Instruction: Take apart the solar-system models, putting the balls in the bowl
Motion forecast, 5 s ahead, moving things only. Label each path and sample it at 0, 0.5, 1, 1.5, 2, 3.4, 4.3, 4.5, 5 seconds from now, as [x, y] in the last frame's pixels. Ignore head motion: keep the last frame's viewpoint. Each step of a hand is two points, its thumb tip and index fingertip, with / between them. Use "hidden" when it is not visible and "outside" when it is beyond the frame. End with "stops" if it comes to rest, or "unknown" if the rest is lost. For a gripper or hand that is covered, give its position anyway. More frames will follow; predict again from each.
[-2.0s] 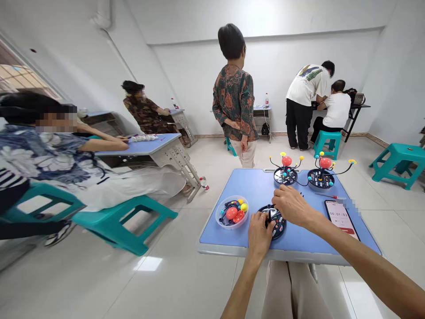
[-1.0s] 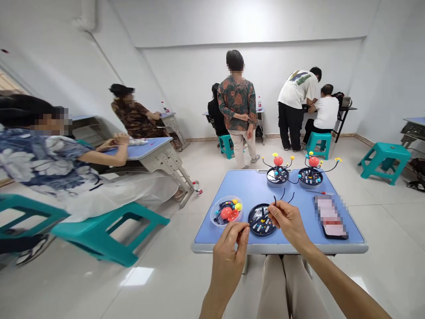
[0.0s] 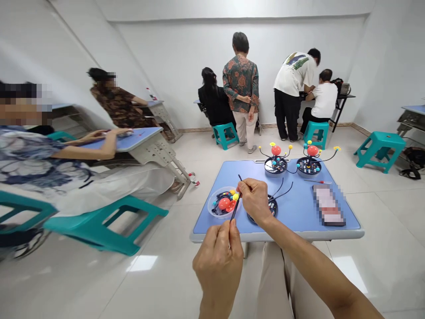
curved black rod: [238, 198] [227, 196] [221, 193] [218, 196] [221, 196] hidden hidden hidden hidden
curved black rod: [278, 190] [278, 190] [278, 190] [278, 190] [278, 190] [284, 183] [279, 182] [253, 196] [272, 187]
left hand: [233, 224]/[235, 222] [224, 222]/[226, 224] [209, 208]/[212, 207] [216, 199]/[215, 203] [219, 199]/[215, 199] [262, 206]/[262, 207] [250, 204]/[252, 198] [242, 202]/[245, 198] [251, 210]/[253, 205]
right hand: [239, 183]/[239, 195] [235, 177]/[232, 187] [231, 186]/[232, 187] [225, 194]/[223, 193] [237, 189]/[238, 196] [264, 198]/[263, 201] [253, 202]/[250, 211] [268, 195]/[259, 197] [270, 184]/[268, 193]

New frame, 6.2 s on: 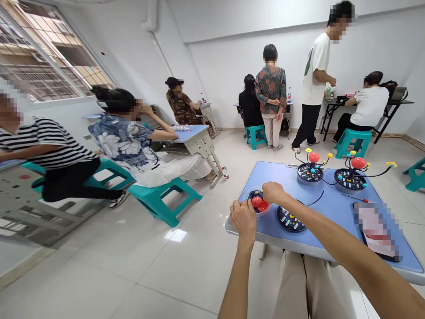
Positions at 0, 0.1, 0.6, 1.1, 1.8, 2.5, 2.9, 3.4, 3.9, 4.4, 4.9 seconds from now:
long curved black rod: [313, 202] [313, 202] [313, 202] [317, 200] [319, 199] [311, 194] [289, 202] [312, 196] [325, 187] [261, 190] [256, 192]
left hand: [248, 200]/[247, 203] [250, 200]/[247, 203] [267, 207]/[266, 203] [293, 214]/[293, 208] [292, 213]/[292, 211] [295, 214]/[290, 205] [283, 206]/[285, 202] [286, 218]/[286, 212] [297, 227]/[297, 226] [244, 205]/[246, 205] [252, 200]/[250, 205]
right hand: [266, 196]/[263, 192] [265, 196]/[263, 193] [285, 181]/[286, 183] [305, 207]/[299, 207] [302, 208]/[299, 212] [302, 195]/[301, 200] [296, 202]/[289, 205] [310, 196]/[306, 204] unknown

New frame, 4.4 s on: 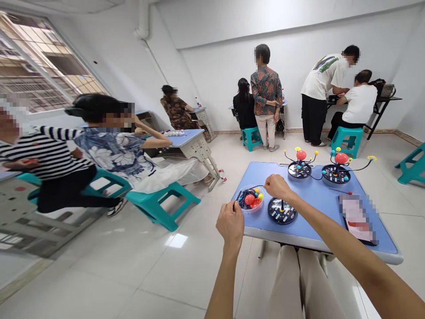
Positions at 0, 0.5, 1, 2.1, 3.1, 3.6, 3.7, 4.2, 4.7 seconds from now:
short straight black post: [282, 204] [282, 204] [282, 204] [281, 202] [274, 185] [254, 189] [252, 191] hidden hidden
left hand: [234, 203]/[238, 203] [243, 198]/[243, 203] [263, 205]/[263, 202] [281, 211]/[283, 210] [283, 212]/[282, 207] [283, 212]/[281, 208] [283, 213]/[281, 209] [280, 212]/[282, 208] [270, 214]/[268, 212]
right hand: [267, 187]/[266, 191] [257, 186]/[259, 188] [293, 194]/[292, 200] [283, 204]/[283, 209] [275, 184]/[275, 190] [255, 190]/[256, 193] [254, 191]/[256, 194] [255, 191]/[255, 193] [292, 196]/[294, 199]

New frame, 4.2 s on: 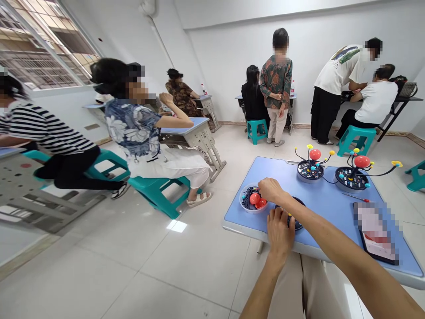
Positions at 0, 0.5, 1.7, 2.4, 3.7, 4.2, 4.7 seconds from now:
round black model base: [290, 214] [292, 212] [254, 197] [268, 199] stops
clear plastic bowl of parts: [254, 199] [254, 199] [254, 199] [271, 209] stops
left hand: [289, 216]/[290, 211] [278, 217]/[275, 214] [240, 198]/[240, 195] [253, 197]/[254, 199] stops
right hand: [262, 190]/[261, 192] [302, 199]/[304, 202] [272, 189]/[269, 191] [282, 190]/[281, 192] [281, 195]/[278, 194] unknown

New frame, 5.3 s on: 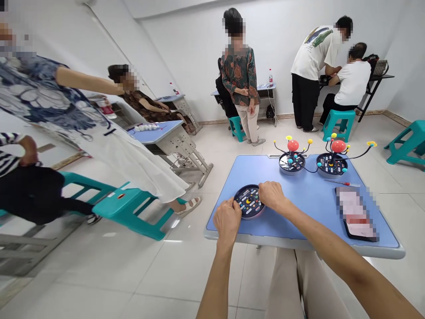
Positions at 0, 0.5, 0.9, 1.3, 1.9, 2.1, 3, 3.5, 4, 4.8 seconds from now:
round black model base: [249, 201] [249, 201] [249, 202] [246, 197] [247, 183] [249, 183] [249, 187] [247, 194] [250, 201] [248, 202]
left hand: [233, 202]/[233, 199] [233, 203]/[234, 203] [234, 203]/[235, 202] [228, 199]/[233, 204] [251, 204]/[250, 199] [246, 202]/[244, 199] [240, 207]/[247, 203] [230, 208]/[238, 209] [237, 203]/[239, 195] [233, 206]/[237, 197]
right hand: [263, 190]/[262, 192] [265, 194]/[262, 193] [263, 196]/[262, 193] [260, 186]/[258, 185] [267, 177]/[264, 182] [267, 177]/[265, 182] [267, 181]/[264, 186] [266, 186]/[263, 191] [265, 194]/[263, 193] unknown

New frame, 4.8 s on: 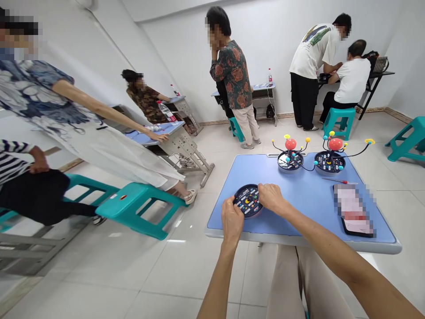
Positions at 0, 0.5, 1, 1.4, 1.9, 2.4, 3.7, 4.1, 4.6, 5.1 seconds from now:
round black model base: [248, 200] [249, 200] [248, 199] [249, 188] [248, 163] [250, 158] stops
clear plastic bowl of parts: [249, 209] [250, 210] [250, 209] [250, 196] [250, 169] [251, 165] stops
solar-system model with red sun: [290, 157] [290, 157] [290, 157] [290, 157] [290, 157] [290, 156] [282, 186] [280, 187] [279, 191] [279, 198]
left hand: [234, 204]/[237, 195] [234, 204]/[239, 193] [235, 204]/[237, 192] [237, 192]/[236, 182] [239, 167]/[239, 162] [241, 160]/[241, 157] [267, 187]/[266, 183] [265, 190]/[269, 186] [264, 194]/[265, 185] [274, 211]/[263, 186]

